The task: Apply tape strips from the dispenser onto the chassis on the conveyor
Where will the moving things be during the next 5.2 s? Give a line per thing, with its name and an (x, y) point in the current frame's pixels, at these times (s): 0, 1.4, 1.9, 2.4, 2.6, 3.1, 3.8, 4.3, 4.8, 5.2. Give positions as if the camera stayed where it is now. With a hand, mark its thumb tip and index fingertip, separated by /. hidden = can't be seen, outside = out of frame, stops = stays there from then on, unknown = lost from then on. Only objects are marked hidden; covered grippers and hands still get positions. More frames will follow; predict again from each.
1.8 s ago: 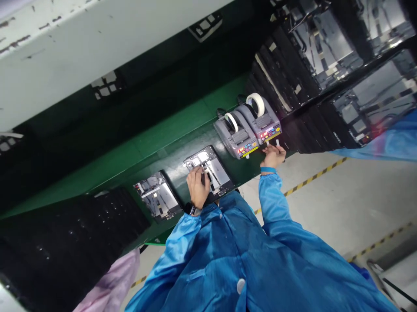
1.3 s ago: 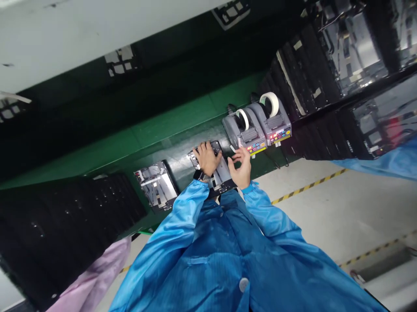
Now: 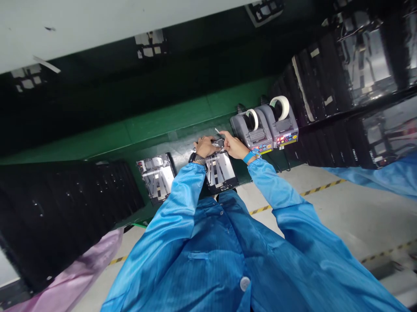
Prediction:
white tape strip: (217, 131) (230, 127) (200, 143) (191, 144) (192, 142) (201, 157) (202, 156) (202, 158) (201, 156) (209, 155)
left hand: (221, 149)/(216, 141) (217, 145)/(214, 139) (196, 161)/(191, 154) (200, 159)/(197, 154) (201, 158)/(197, 155) (201, 158)/(193, 151) (200, 158)/(198, 152) stops
right hand: (226, 149)/(219, 133) (223, 150)/(231, 131) (207, 158)/(201, 145) (203, 154)/(190, 145) (204, 154)/(192, 145) (205, 169)/(202, 159) (205, 167)/(202, 158) (205, 165)/(201, 158) (206, 161)/(201, 160) (214, 161)/(208, 155)

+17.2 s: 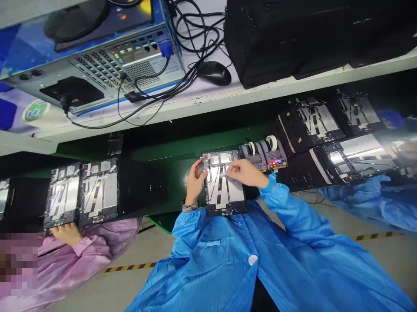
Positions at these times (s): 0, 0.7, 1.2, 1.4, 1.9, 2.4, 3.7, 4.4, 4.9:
narrow white tape strip: (225, 172) (208, 169) (209, 170) (213, 170) (222, 168) (222, 166) (223, 166) hidden hidden
left hand: (208, 171)/(202, 160) (204, 172)/(203, 162) (206, 172)/(204, 162) (206, 172)/(204, 161) (214, 183)/(214, 171) (224, 193)/(226, 179) (229, 194)/(229, 179) (224, 191)/(222, 176) (214, 185)/(212, 171)
right hand: (228, 173)/(230, 176) (211, 169)/(211, 172) (214, 170)/(213, 172) (221, 168)/(219, 171) (226, 168)/(224, 170) (226, 168)/(224, 168) (227, 166)/(226, 161) (233, 166)/(243, 159) (284, 169)/(280, 175)

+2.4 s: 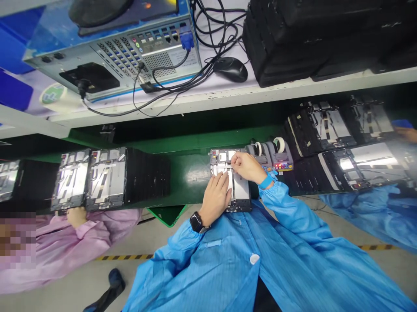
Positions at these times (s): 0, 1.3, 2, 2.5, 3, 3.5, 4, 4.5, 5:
white tape strip: hidden hidden hidden (284, 174) (284, 174) (285, 175) (286, 175) (288, 178) (249, 128)
white tape strip: hidden hidden hidden hidden (283, 177) (280, 175) (278, 174) (279, 176) (243, 155)
left hand: (230, 190)/(233, 177) (235, 192)/(236, 177) (230, 188)/(229, 173) (221, 181)/(220, 168) (213, 171)/(211, 162) (211, 169)/(208, 161) (211, 166)/(207, 157) (245, 162)/(242, 145) (241, 159)/(241, 148)
right hand: (234, 165)/(232, 166) (235, 164)/(233, 159) (241, 164)/(251, 159) (290, 172)/(285, 178) unknown

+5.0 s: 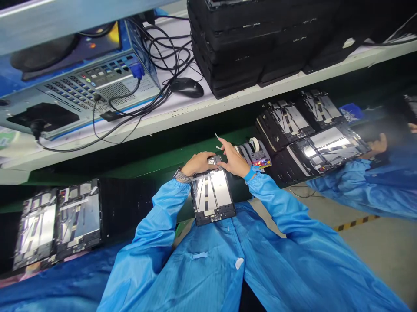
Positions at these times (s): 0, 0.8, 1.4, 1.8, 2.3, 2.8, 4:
white tape strip: (217, 136) (216, 138) (216, 139) (219, 138) (173, 156) (181, 155) (191, 174)
left hand: (218, 166)/(217, 156) (216, 167)/(217, 158) (217, 167)/(217, 158) (188, 163)/(189, 153) (192, 175)/(188, 165) stops
right hand: (219, 162)/(220, 137) (220, 166)/(209, 150) (218, 167)/(218, 141) (213, 171)/(218, 142) (193, 170)/(176, 157) (198, 170)/(184, 157) (204, 172)/(194, 175)

